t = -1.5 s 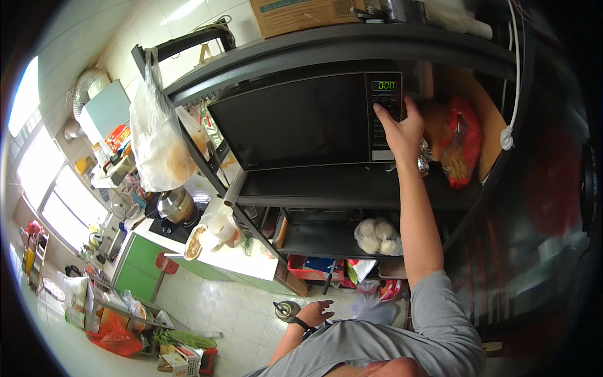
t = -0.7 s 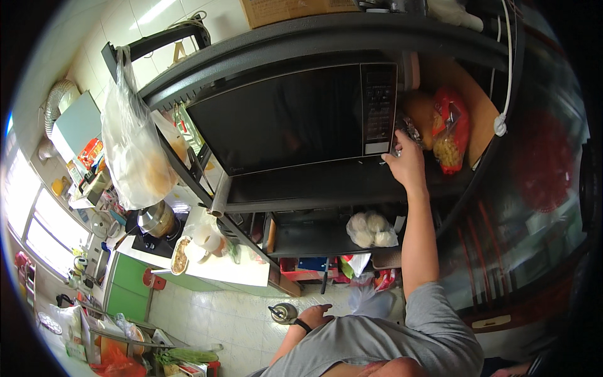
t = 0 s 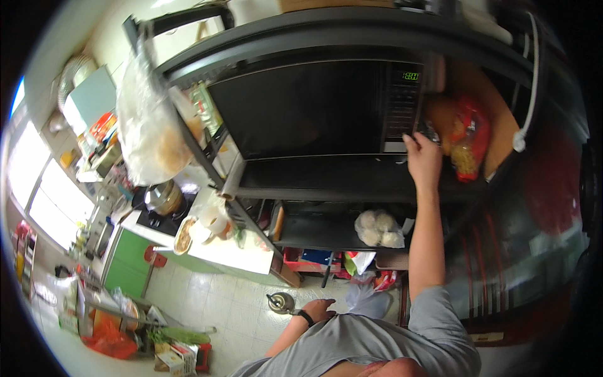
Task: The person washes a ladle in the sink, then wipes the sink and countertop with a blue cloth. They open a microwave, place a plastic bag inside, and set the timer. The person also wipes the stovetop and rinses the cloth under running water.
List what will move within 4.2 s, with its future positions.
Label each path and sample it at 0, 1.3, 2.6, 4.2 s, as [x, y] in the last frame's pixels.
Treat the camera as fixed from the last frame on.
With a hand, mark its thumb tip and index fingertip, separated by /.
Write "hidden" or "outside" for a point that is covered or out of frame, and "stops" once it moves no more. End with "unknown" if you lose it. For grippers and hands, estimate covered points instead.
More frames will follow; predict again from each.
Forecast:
left hand: [334, 314]/[334, 301] [274, 320]/[272, 312] [159, 298]/[159, 295] [131, 218]/[132, 215]
right hand: [408, 136]/[415, 136] [364, 314]/[362, 313] [247, 292]/[250, 291] [194, 290]/[195, 289]

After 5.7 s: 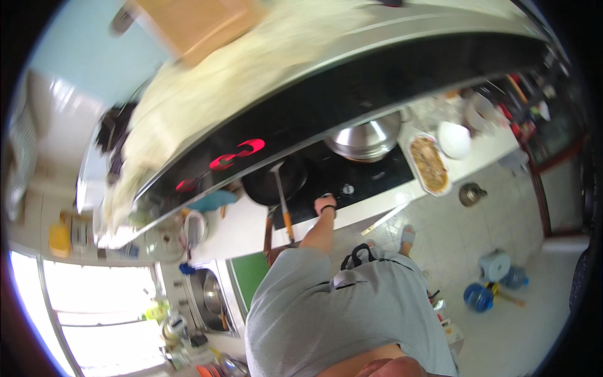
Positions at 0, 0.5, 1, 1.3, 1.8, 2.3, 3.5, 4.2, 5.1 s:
left hand: [333, 193]/[324, 201] [334, 194]/[329, 201] [333, 195]/[328, 201] [333, 194]/[328, 200] [332, 196]/[328, 201] [332, 195]/[327, 201] [331, 208]/[329, 209] [327, 269]/[330, 269] [334, 278]/[334, 278]
right hand: [423, 300]/[423, 299] [450, 268]/[448, 267] [435, 287]/[435, 287] [434, 287]/[434, 286] [437, 288]/[437, 290] [440, 285]/[441, 286] [440, 283]/[439, 283] [442, 264]/[442, 268] [441, 243]/[439, 240]

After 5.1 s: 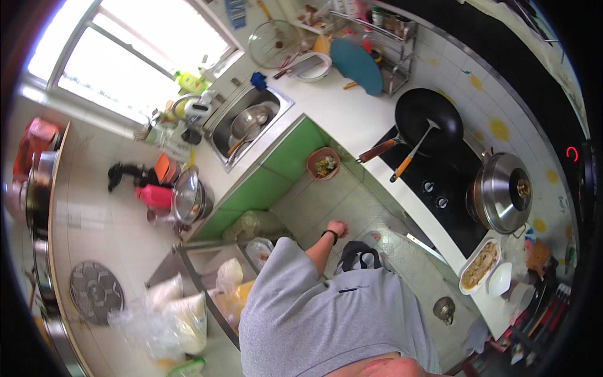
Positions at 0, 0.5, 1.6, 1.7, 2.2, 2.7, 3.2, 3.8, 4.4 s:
steel pan with blackened underside: [250, 123] [250, 123] [250, 124] [255, 125] [256, 120] [233, 108] [227, 103] [242, 103] [238, 145]
steel ladle with wooden handle: [246, 135] [246, 135] [246, 132] [251, 135] [242, 118] [223, 117] [216, 115] [227, 111] [231, 157]
left hand: [347, 225]/[347, 225] [317, 275]/[316, 274] [246, 154]/[246, 156] [246, 161]/[246, 162] [240, 141]/[236, 141] [228, 135]/[228, 136] [225, 135]/[225, 137] [238, 142]/[236, 143] [281, 201]/[278, 203]
right hand: [412, 304]/[413, 301] [416, 283]/[415, 280] [377, 264]/[372, 264] [369, 270]/[365, 268] [342, 264]/[341, 262] [350, 264]/[351, 265] [353, 256]/[351, 255] [360, 259]/[358, 259] [408, 245]/[403, 246]

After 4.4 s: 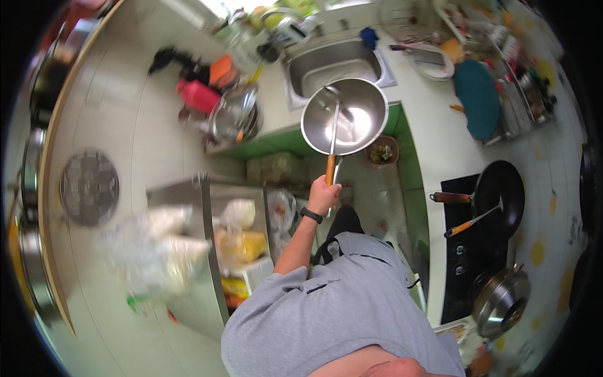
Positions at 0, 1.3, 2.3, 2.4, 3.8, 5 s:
blue cloth: [368, 38] [368, 38] [368, 38] [368, 38] [376, 40] [374, 94]
steel pan with blackened underside: [345, 116] [306, 209] [297, 214] [297, 214] hidden hidden
steel ladle with wooden handle: [334, 132] [310, 220] [303, 230] [303, 230] hidden hidden
left hand: [340, 185]/[335, 185] [317, 238]/[317, 239] [368, 270]/[369, 270] [371, 269]/[373, 267] [380, 47]/[381, 37] [376, 115]/[385, 106]
right hand: [407, 277]/[403, 275] [396, 299]/[394, 296] [381, 285]/[379, 277] [380, 283]/[378, 274] [369, 196]/[370, 191] [381, 199]/[381, 190]

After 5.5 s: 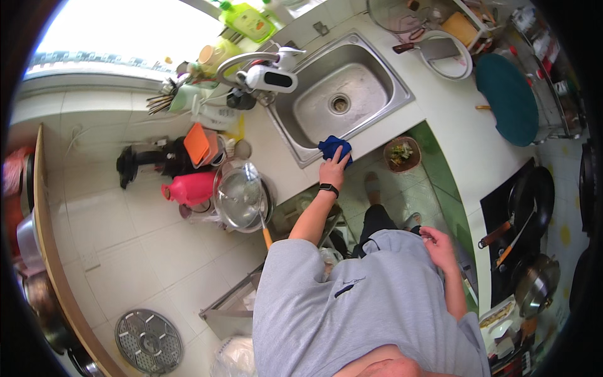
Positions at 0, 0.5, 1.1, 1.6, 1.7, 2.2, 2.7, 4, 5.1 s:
blue cloth: [334, 149] [301, 169] [277, 161] [251, 118] [250, 115] [256, 109] [266, 129] [287, 143] [340, 130]
left hand: [339, 166]/[347, 154] [308, 187]/[312, 177] [295, 168]/[285, 161] [263, 130]/[254, 125] [259, 130]/[249, 123] [266, 125]/[265, 110] [278, 146]/[275, 131] [293, 153]/[286, 145] [342, 140]/[332, 141]
right hand: [426, 240]/[422, 230] [424, 234]/[422, 223] [422, 229]/[419, 219] [417, 229]/[414, 219] [418, 229]/[416, 219] [412, 228]/[409, 219] [415, 224]/[412, 214] stops

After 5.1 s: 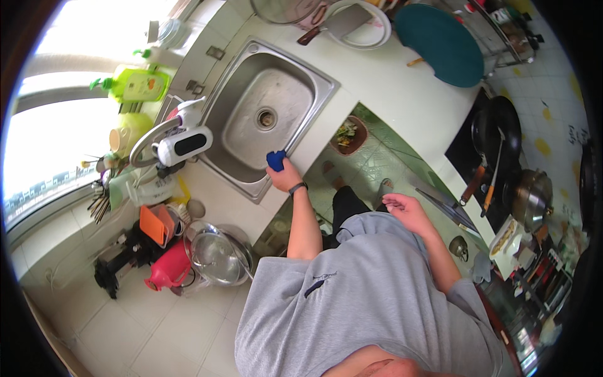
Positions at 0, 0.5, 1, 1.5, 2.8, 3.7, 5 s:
blue cloth: [276, 160] [372, 113] [407, 132] [424, 127] [398, 86] [289, 129] [495, 204]
left hand: [283, 158]/[274, 163] [374, 115]/[374, 114] [383, 142]/[386, 140] [318, 176]/[321, 171] [326, 198]/[329, 192] [320, 195]/[323, 191] [405, 205]/[404, 199]
right hand: [389, 208]/[385, 198] [396, 178]/[395, 167] [396, 132]/[405, 120] [419, 133]/[423, 122] [388, 95]/[392, 86] [289, 136]/[290, 123] [491, 202]/[495, 202]

